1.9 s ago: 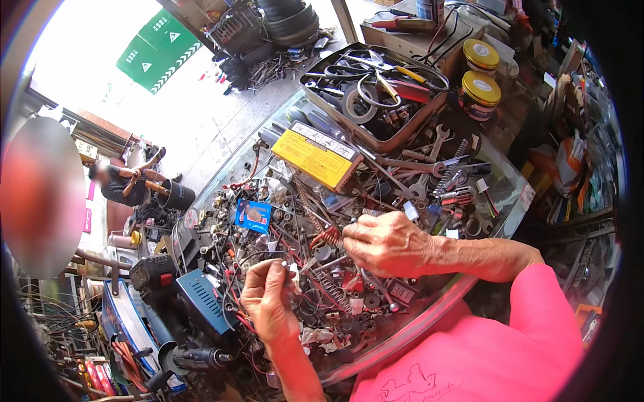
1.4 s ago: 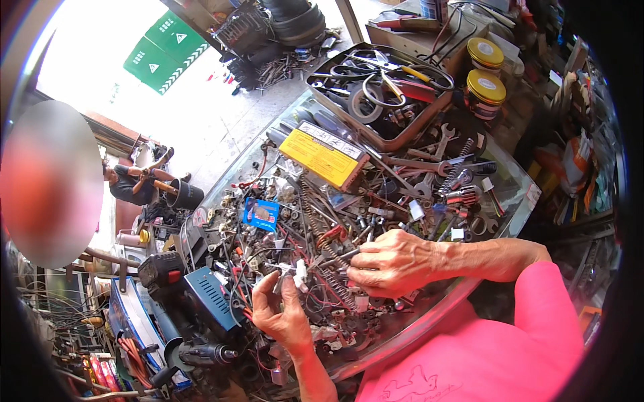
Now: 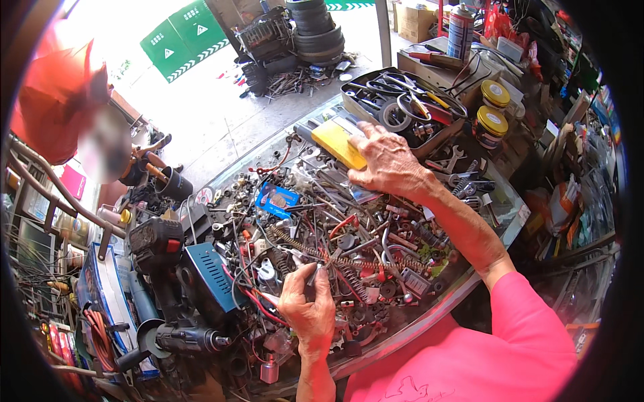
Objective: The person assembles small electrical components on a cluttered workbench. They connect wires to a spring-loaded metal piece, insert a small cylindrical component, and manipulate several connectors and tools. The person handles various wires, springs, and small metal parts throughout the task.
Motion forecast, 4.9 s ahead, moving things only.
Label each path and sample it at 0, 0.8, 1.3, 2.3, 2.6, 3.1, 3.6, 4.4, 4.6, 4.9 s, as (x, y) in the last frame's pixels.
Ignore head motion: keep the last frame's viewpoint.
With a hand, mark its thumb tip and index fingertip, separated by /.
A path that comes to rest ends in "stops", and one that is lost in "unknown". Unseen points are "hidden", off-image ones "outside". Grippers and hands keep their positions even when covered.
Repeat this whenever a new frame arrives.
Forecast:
small silver metal sleeve: (312, 276) (311, 277) (313, 275) (328, 273) (333, 273) (331, 275) (322, 273) (327, 274) (329, 274) (319, 247)
left hand: (321, 272)/(314, 267) (322, 272)/(312, 268) (321, 271)/(312, 267) (337, 268)/(327, 262) (340, 267)/(330, 262) (338, 272)/(329, 267) (326, 274)/(322, 264) (332, 273)/(327, 266) (334, 272)/(329, 266) (321, 245)/(316, 233)
right hand: (354, 173)/(356, 140) (333, 218)/(336, 195) (345, 208)/(356, 197) (325, 208)/(332, 192) (330, 204)/(333, 194) (367, 186)/(367, 178) (376, 202)/(377, 188) (383, 205)/(384, 195) (388, 227)/(389, 219) (386, 225)/(384, 220)

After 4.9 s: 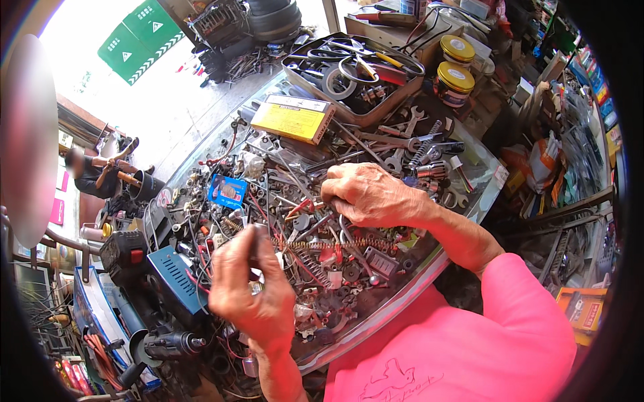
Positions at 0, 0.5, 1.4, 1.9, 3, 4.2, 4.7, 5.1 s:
small silver metal sleeve: (257, 244) (151, 260) (188, 229) (222, 227) (239, 235) (183, 251) (212, 236) (222, 232)
small brass pin: hidden hidden hidden (225, 219) (237, 225) (222, 239) (212, 228) (224, 221)
left hand: (258, 241)/(250, 230) (151, 274)/(137, 255) (187, 239)/(178, 222) (213, 234)/(212, 215) (239, 238)/(241, 219) (200, 241)/(194, 230) (202, 241)/(210, 227) (213, 236)/(225, 224)
right hand: (338, 205)/(336, 199) (334, 211)/(336, 204) (261, 198)/(271, 192) (231, 217)/(227, 208) (241, 219)/(242, 205) (234, 247)/(232, 236) (225, 242)/(223, 225) (226, 233)/(223, 216)

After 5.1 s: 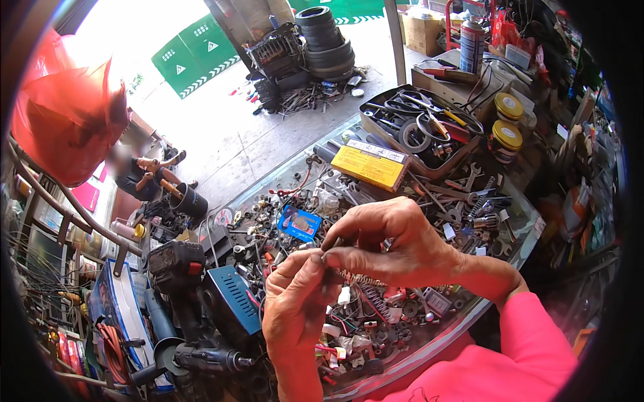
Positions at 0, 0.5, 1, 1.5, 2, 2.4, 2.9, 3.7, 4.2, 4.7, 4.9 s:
small silver metal sleeve: (321, 258) (322, 252) (313, 251) (306, 253) (319, 263) (299, 252) (293, 249) (322, 258) (318, 256) (311, 254) (309, 252)
small brass pin: (331, 248) (342, 225) (342, 196) (335, 230) (327, 261) (319, 253) (307, 251) (333, 249) (336, 239) (320, 251) (315, 249)
left hand: (312, 261)/(324, 251) (308, 256)/(320, 248) (297, 255)/(310, 248) (287, 253)/(300, 245) (310, 264)/(319, 251) (289, 256)/(305, 246) (287, 253)/(296, 245) (316, 257)/(316, 246) (309, 255)/(310, 250) (312, 253)/(311, 250) (310, 253)/(304, 251)
right hand: (334, 260)/(328, 244) (338, 235)/(334, 227) (347, 195)/(337, 215) (336, 219)/(316, 225) (334, 250)/(310, 228) (343, 237)/(316, 241) (335, 257)/(316, 248) (337, 240)/(334, 235) (335, 257)/(325, 241) stops

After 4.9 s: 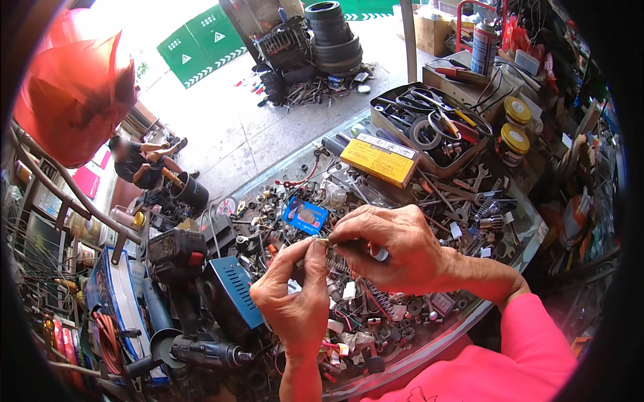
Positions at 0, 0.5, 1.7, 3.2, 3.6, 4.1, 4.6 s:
small silver metal sleeve: (318, 244) (308, 245) (312, 252) (318, 252) (319, 253) (315, 254) (310, 255)
small brass pin: (326, 241) (332, 237) (338, 244) (344, 243) (346, 242) (347, 244) (340, 247)
left hand: (319, 246)/(313, 244) (288, 239)/(307, 234) (322, 248)/(329, 236) (332, 247)/(336, 235) (334, 248)/(337, 235) unknown
right hand: (346, 251)/(337, 235) (353, 240)/(342, 214) (350, 246)/(351, 236) (351, 245)/(355, 233) (354, 246)/(364, 240) (352, 250)/(361, 243) (351, 251)/(351, 239)

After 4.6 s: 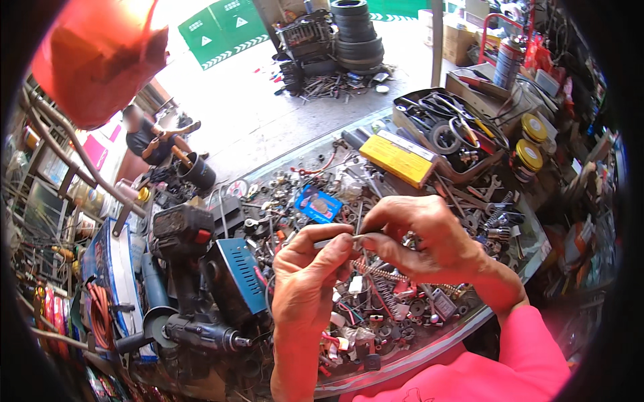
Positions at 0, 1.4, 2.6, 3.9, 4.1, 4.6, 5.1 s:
small silver metal sleeve: (327, 243) (339, 229) (346, 236) (364, 249) (373, 244) (366, 246) (371, 245)
small brass pin: (358, 238) (360, 227) (363, 233) (378, 245) (381, 243) (385, 235) (389, 232)
left hand: (343, 239)/(343, 224) (332, 226)/(332, 204) (326, 224)/(345, 219) (360, 237)/(370, 248) (368, 239)/(376, 238) (361, 234)/(379, 251) (372, 244)/(379, 240)
right hand: (369, 243)/(370, 231) (374, 228)/(375, 224) (377, 238)/(382, 229) (391, 240)/(395, 235) (392, 238)/(397, 233) (403, 218)/(411, 223) (403, 216)/(412, 222)

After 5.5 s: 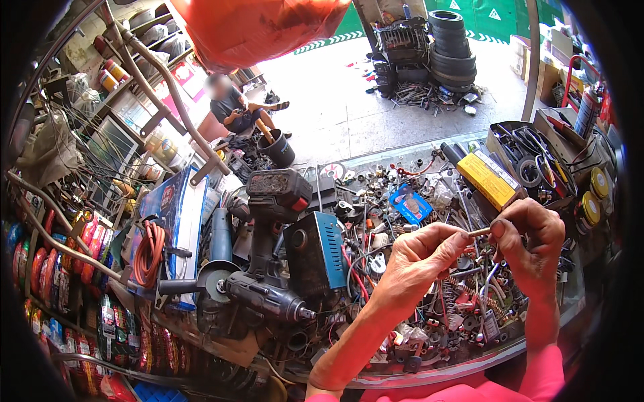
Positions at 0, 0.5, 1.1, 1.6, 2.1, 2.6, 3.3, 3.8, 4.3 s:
small silver metal sleeve: (461, 241) (454, 253) (444, 231) (443, 237) (443, 240) (420, 221) (441, 238) (460, 240) (459, 242)
small brass pin: (480, 232) (475, 234) (468, 224) (461, 232) (464, 237) (494, 221) (488, 230) (474, 233) (469, 241)
left hand: (463, 239)/(466, 238) (451, 230)/(450, 234) (433, 234)/(438, 220) (431, 234)/(437, 222) (433, 234)/(438, 224) (419, 229)/(415, 206) (440, 233)/(437, 212) (460, 249)/(458, 229) (458, 239)/(454, 232)
right hand: (497, 223)/(501, 230) (494, 226)/(497, 231) (488, 223)/(489, 222) (477, 236)/(480, 231) (481, 237)/(483, 231) (507, 214)/(510, 207) (499, 222)/(504, 217) (486, 232)/(491, 222) (479, 243)/(483, 235)

